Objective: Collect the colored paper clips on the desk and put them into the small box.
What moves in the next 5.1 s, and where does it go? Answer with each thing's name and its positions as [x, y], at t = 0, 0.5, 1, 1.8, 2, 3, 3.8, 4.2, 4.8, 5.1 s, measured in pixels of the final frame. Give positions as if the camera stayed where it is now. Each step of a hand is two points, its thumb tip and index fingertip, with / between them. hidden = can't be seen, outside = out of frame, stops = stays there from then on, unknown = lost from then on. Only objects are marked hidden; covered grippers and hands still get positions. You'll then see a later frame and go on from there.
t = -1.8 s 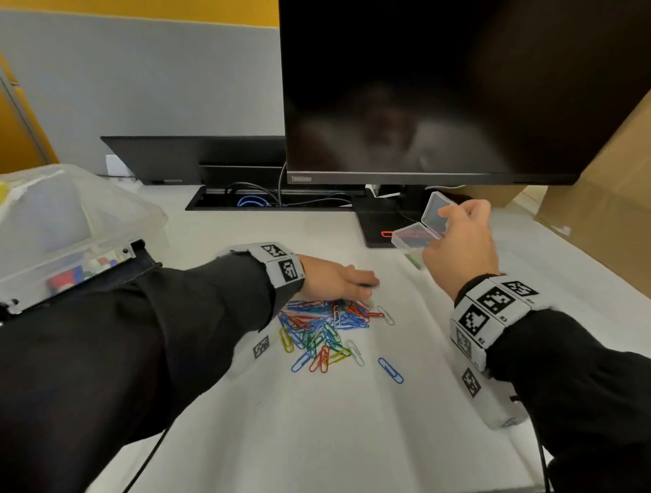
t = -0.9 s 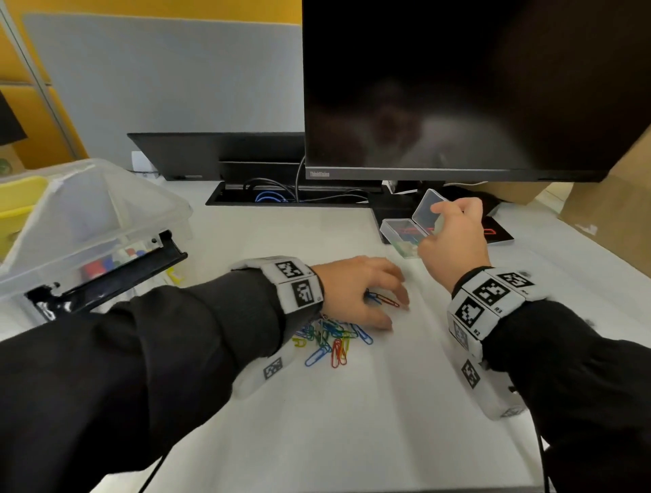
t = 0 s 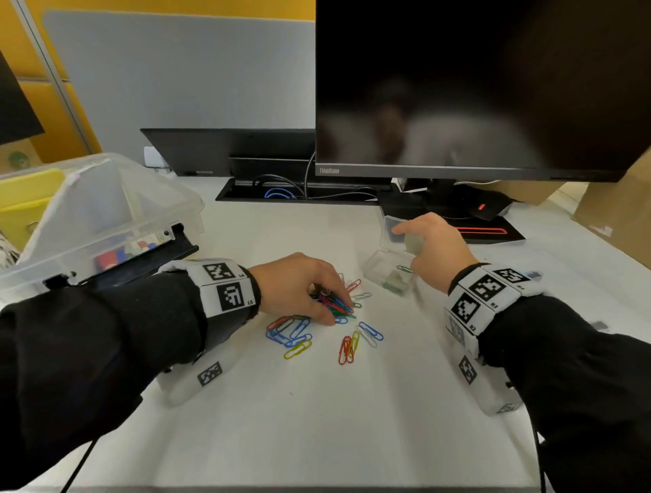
small clear hinged box: [393, 262] [382, 273] [383, 272] [387, 266] [387, 268] [397, 266] [398, 268] [395, 274] [386, 277] [378, 288]
colored paper clips: [328, 310] [327, 318] [334, 319] [331, 323] [331, 323] [331, 322] [364, 341] [320, 318] [309, 317] [308, 327]
left hand: [339, 319]/[355, 305] [369, 243]/[378, 243] [379, 265]/[386, 262] [365, 244]/[372, 242] [366, 236]/[378, 237] [329, 279]/[333, 279] [380, 367]/[400, 356] [324, 368]/[350, 293] [334, 291]/[343, 279] [371, 262]/[380, 247]
right hand: [417, 257]/[394, 226] [402, 263]/[372, 237] [402, 259]/[372, 235] [411, 249]/[389, 227] [412, 249]/[388, 229] [425, 246]/[404, 227] [425, 246]/[403, 232] [420, 252]/[398, 233] [405, 273]/[390, 237] [392, 280]/[371, 245]

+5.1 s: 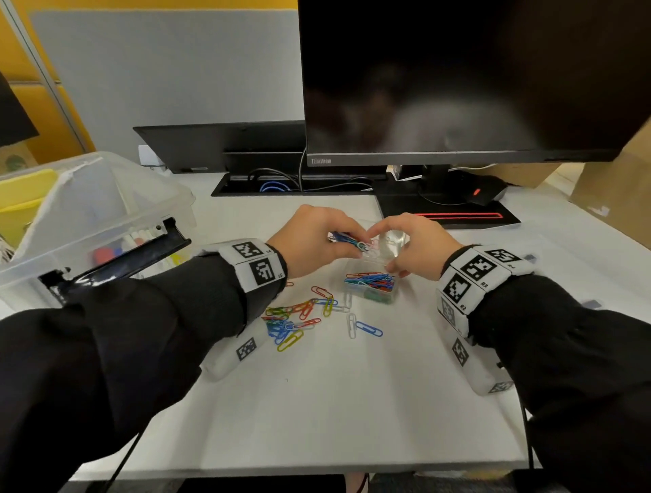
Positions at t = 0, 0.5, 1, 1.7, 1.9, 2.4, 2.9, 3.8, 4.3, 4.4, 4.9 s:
small clear hinged box: [372, 275] [373, 276] [372, 274] [381, 262] [387, 253] [383, 254] [375, 264] [371, 274] [372, 271] [374, 272] [367, 280]
colored paper clips: [303, 315] [306, 315] [306, 315] [293, 329] [291, 328] [293, 321] [296, 314] [361, 277] [368, 278] [370, 279] [364, 285]
left hand: [363, 250]/[372, 235] [364, 267]/[373, 258] [357, 246]/[380, 252] [334, 321]/[343, 317] [345, 315]/[360, 292] [357, 335]/[378, 331] [304, 351]/[328, 298] [367, 256]/[382, 248] [349, 289]/[349, 272] [352, 285]/[353, 270] [359, 264]/[377, 258]
right hand: [386, 267]/[364, 233] [386, 267]/[363, 235] [389, 258]/[361, 234] [402, 248]/[377, 221] [408, 247]/[390, 212] [405, 251]/[388, 218] [394, 258]/[370, 226] [381, 262]/[362, 233] [392, 261]/[361, 237] [393, 259]/[361, 238] [389, 272]/[354, 241]

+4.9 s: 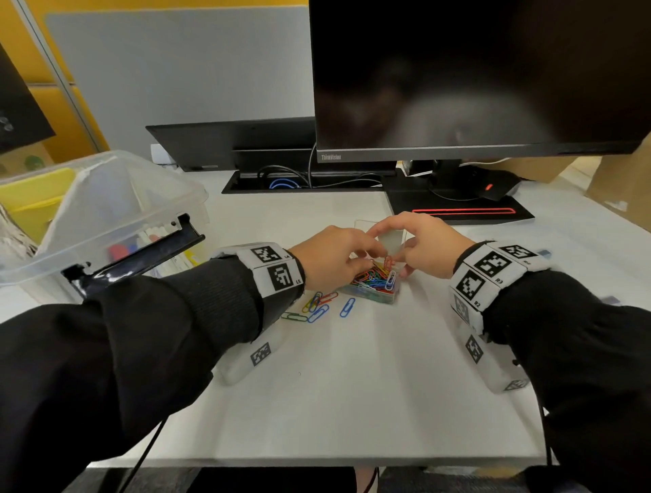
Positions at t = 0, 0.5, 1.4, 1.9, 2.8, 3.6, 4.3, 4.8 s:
left hand: [371, 260]/[388, 254] [359, 261]/[386, 266] [327, 300]/[333, 295] [315, 302]/[323, 296] [353, 274]/[353, 263] [329, 282]/[321, 278] [331, 293]/[330, 292] [371, 259]/[374, 254]
right hand: [400, 267]/[365, 237] [397, 266]/[364, 236] [410, 244]/[376, 225] [408, 246]/[373, 228] [401, 255]/[366, 235] [379, 262]/[369, 267] [389, 254]/[370, 254] [398, 252]/[369, 250]

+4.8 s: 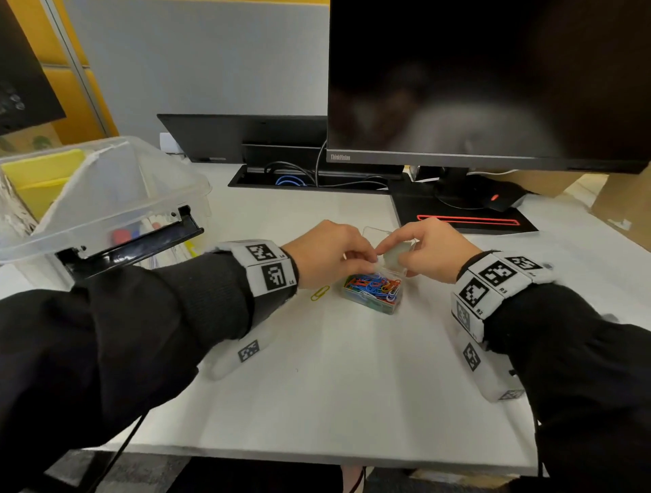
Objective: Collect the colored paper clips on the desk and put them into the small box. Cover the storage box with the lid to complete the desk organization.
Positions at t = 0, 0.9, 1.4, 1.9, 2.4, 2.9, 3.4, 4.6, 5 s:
small clear hinged box: [374, 284] [371, 284] [371, 285] [372, 285] [380, 290] [381, 286] hidden hidden [107, 227]
left hand: [374, 261]/[377, 256] [320, 275]/[325, 276] [336, 266]/[334, 263] [368, 253]/[370, 253] [371, 276]/[370, 263] [377, 279]/[365, 266] unknown
right hand: [402, 256]/[373, 252] [374, 271]/[371, 270] [367, 271]/[369, 267] [387, 214]/[396, 236] [367, 286]/[376, 265] [374, 301]/[377, 270] unknown

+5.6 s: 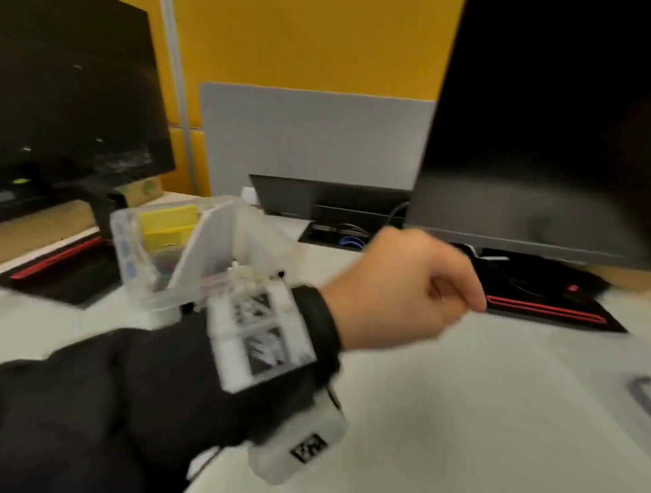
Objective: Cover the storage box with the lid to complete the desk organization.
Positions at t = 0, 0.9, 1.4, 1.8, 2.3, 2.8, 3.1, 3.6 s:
clear storage box lid with black handle: [626, 384] hidden hidden hidden [210, 230] [209, 240] [219, 243] [231, 243]

